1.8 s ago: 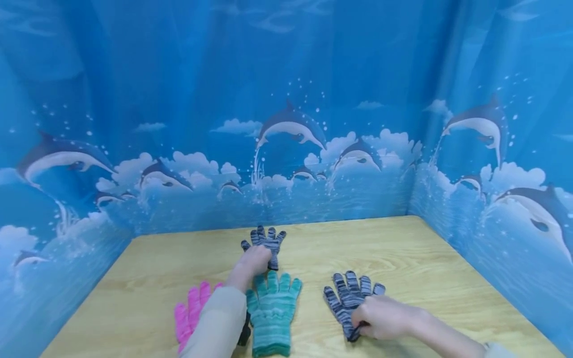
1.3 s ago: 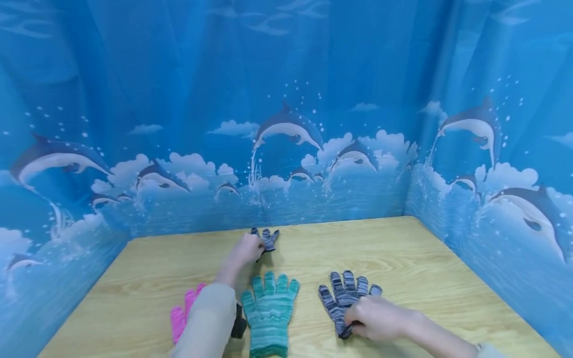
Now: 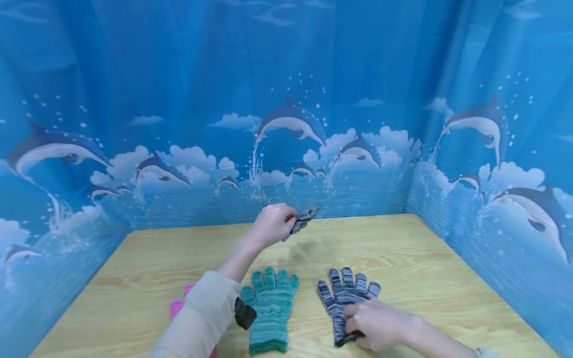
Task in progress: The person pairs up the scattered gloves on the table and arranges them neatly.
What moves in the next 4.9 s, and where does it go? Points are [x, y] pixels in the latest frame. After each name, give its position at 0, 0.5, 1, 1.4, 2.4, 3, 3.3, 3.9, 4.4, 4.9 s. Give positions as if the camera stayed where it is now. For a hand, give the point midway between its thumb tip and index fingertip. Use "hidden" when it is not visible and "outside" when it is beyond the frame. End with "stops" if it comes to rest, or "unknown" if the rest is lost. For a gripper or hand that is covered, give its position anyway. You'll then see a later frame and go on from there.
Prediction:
gray and black striped knit glove: [300, 221] [321, 235] [343, 267] [357, 287] [353, 284] [350, 285] [349, 285] [350, 288] stops
gray and black striped knit glove: [347, 297] [346, 295] [347, 298] [343, 311] hidden hidden hidden hidden hidden hidden
left hand: [297, 219] [316, 232] [336, 259] [348, 281] [354, 304] [350, 311] [345, 316] [339, 319] [331, 321] [342, 325]
right hand: [356, 341] [353, 336] [354, 335] [356, 336] [358, 332] [363, 314] [360, 318] [360, 313] [357, 330] [357, 330]

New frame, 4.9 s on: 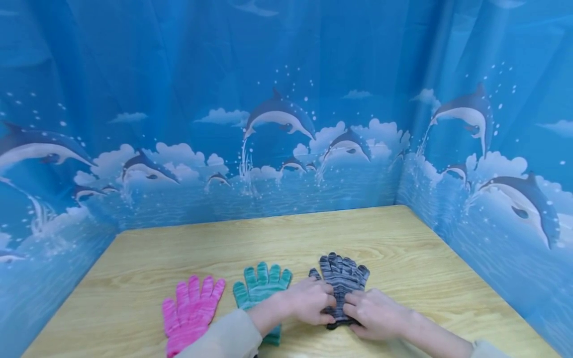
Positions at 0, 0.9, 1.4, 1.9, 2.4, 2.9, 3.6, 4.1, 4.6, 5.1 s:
left hand: [334, 317] [345, 322] [346, 324] stops
right hand: [349, 322] [360, 266] [361, 264] [365, 265] [366, 267] [360, 280] [361, 292] [354, 292] [354, 290] [350, 274]

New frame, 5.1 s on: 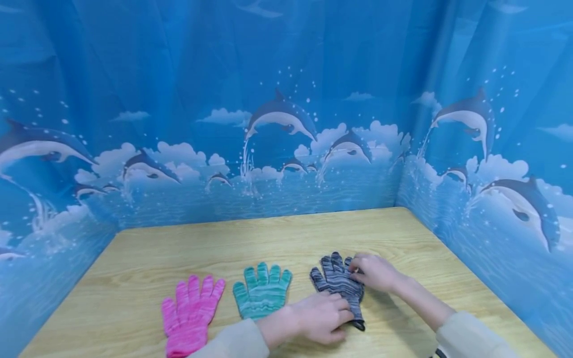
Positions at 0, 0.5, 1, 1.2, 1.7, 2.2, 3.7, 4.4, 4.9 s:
right hand: [350, 275] [346, 264] [341, 260] [336, 256] [337, 254] [337, 255] [330, 260] [324, 259] [321, 260]

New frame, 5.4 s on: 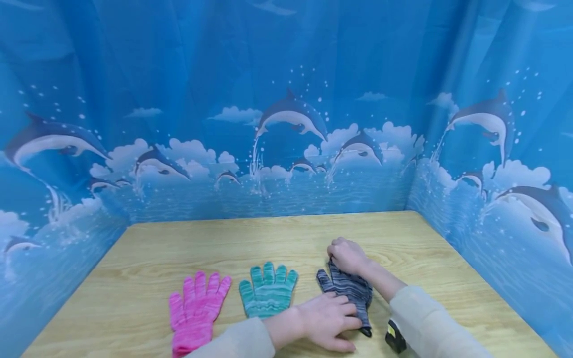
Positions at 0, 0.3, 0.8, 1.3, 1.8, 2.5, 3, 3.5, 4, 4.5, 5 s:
left hand: [356, 339] [356, 339] [356, 338] [355, 339] [338, 297] [319, 275] [318, 274] [328, 287] [327, 288] [336, 289] [336, 291]
right hand: [331, 258] [331, 260] [331, 266] [331, 270] [350, 275] [354, 291] [353, 291] [353, 291] [354, 290] [354, 271] [352, 277]

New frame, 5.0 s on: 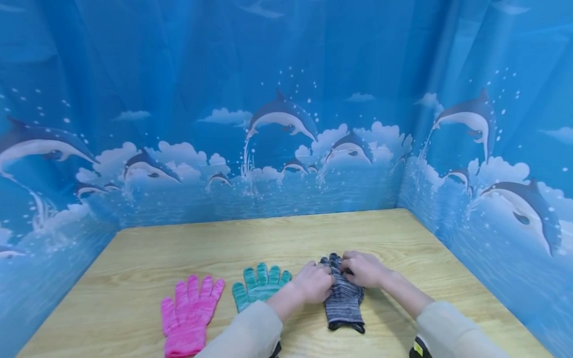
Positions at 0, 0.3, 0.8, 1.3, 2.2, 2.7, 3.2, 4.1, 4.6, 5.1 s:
right hand: [345, 275] [350, 273] [351, 274] [355, 271] [354, 272] [353, 261] [352, 261] [341, 257] [340, 266] [343, 260]

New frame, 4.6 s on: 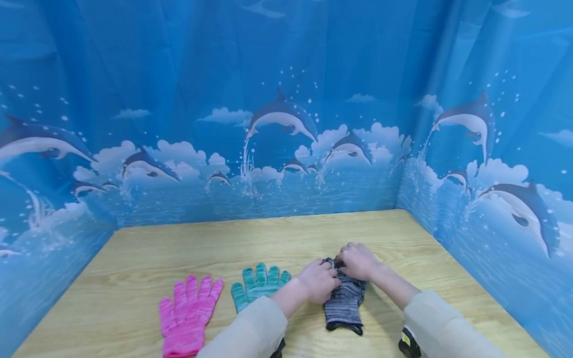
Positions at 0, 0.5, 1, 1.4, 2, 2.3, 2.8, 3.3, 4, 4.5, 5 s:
left hand: [333, 291] [335, 289] [347, 303] stops
right hand: [339, 267] [342, 261] [358, 259] [361, 262] [363, 271] [366, 271] [364, 269] [362, 289] stops

